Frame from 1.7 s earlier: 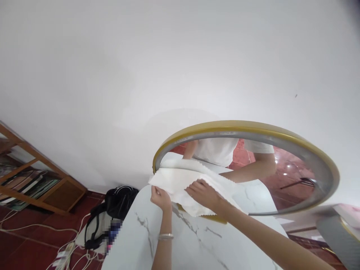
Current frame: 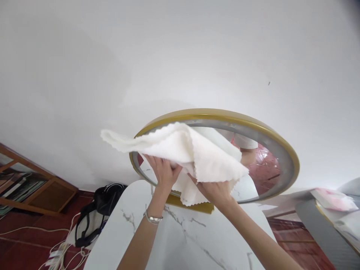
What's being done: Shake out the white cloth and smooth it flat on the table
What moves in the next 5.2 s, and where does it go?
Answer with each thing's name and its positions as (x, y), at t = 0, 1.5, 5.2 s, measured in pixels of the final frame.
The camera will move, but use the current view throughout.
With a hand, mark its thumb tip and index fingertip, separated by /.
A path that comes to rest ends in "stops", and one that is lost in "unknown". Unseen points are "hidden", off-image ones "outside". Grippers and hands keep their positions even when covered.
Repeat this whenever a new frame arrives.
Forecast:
white cloth: (186, 156) (238, 155) (211, 208)
right hand: (193, 172)/(195, 165) (270, 161)/(292, 151) (213, 211)/(209, 204)

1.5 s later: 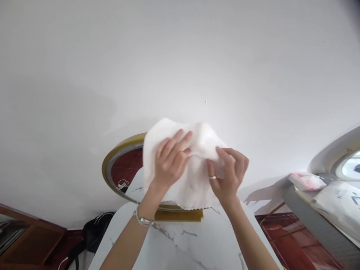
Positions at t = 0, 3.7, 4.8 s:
white cloth: (186, 161) (198, 216) (198, 165)
left hand: (190, 154)/(190, 157) (195, 213)/(190, 205) (205, 156)/(203, 156)
right hand: (211, 161)/(218, 151) (200, 218)/(195, 213) (210, 145)/(211, 141)

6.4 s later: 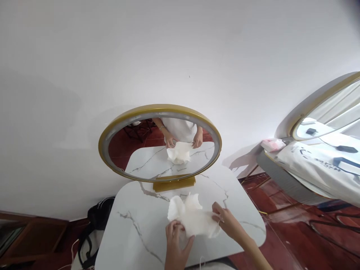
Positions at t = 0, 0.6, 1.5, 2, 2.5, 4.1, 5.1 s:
white cloth: (192, 218) (192, 224) (195, 205) (188, 214) (185, 212) (241, 241) (220, 213)
left hand: (188, 234)/(186, 232) (174, 229)/(178, 216) (158, 204)/(155, 205) (152, 218)/(152, 219) (138, 229)/(141, 222) (180, 207)/(185, 215) (203, 187)/(195, 178)
right hand: (215, 217)/(214, 215) (222, 222)/(217, 225) (236, 202)/(237, 205) (226, 208)/(229, 210) (228, 196)/(231, 198) unknown

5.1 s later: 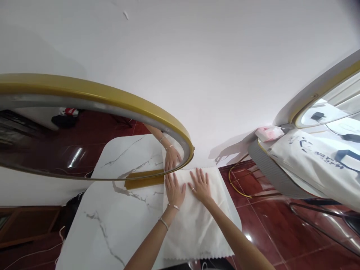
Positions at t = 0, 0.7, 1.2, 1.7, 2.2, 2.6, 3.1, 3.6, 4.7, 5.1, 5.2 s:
white cloth: (196, 211) (195, 195) (196, 193) (196, 188) (197, 197) (198, 183) (201, 210) (196, 212) (172, 218) (153, 222) (145, 223)
left hand: (182, 183)/(174, 173) (183, 174)/(181, 166) (197, 175)/(195, 164) (190, 185)/(189, 174) (191, 207)/(191, 193) (193, 188)/(192, 176) (191, 225)/(191, 210) (178, 186)/(172, 174) (184, 193)/(181, 179) (166, 195)/(164, 181) (159, 196)/(158, 182)
right hand: (192, 184)/(194, 172) (190, 170)/(192, 161) (202, 175)/(203, 164) (204, 175)/(207, 163) (209, 195)/(211, 181) (209, 178)/(211, 166) (212, 224)/(212, 207) (204, 220)/(203, 204) (178, 235)/(177, 215) (159, 242)/(156, 222) (152, 243)/(149, 223)

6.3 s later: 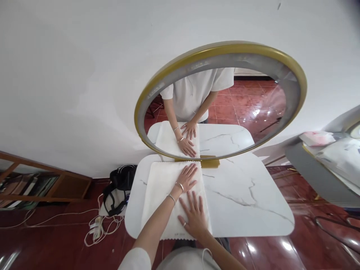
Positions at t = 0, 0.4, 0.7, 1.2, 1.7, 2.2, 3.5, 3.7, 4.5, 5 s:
white cloth: (174, 198) (164, 201) (166, 200) (164, 185) (164, 184) (164, 190) (159, 200) (156, 196) (190, 197) (164, 205)
left hand: (196, 181)/(198, 168) (178, 179)/(178, 168) (162, 176)/(160, 167) (163, 164)/(161, 157) (161, 162)/(157, 156) (163, 168)/(158, 160) (145, 215)/(142, 201) (140, 207)/(137, 194) (184, 206)/(187, 193) (162, 220)/(165, 207)
right hand: (180, 215)/(180, 198) (173, 211)/(173, 195) (174, 184)/(175, 171) (169, 165)/(171, 157) (167, 161)/(169, 157) (166, 176)/(168, 167) (162, 222)/(158, 205) (155, 216)/(152, 200) (191, 225)/(189, 204) (169, 247)/(164, 216)

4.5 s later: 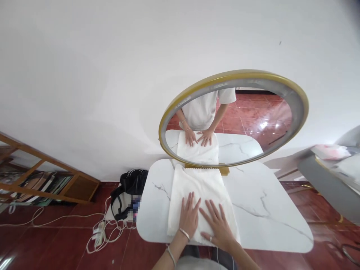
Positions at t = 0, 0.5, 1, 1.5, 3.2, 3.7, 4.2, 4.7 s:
white cloth: (200, 202) (175, 209) (201, 205) (216, 206) (212, 206) (216, 205) (212, 169) (219, 125)
left hand: (194, 212)/(198, 198) (172, 225)/(175, 211) (199, 210)/(199, 196) (212, 193)/(212, 179) (191, 195)/(195, 190) (199, 186)/(207, 184) (210, 140)/(224, 141) (196, 78)/(209, 71)
right hand: (202, 233)/(200, 209) (180, 253)/(175, 220) (203, 238)/(202, 211) (218, 240)/(217, 214) (213, 234)/(209, 220) unknown

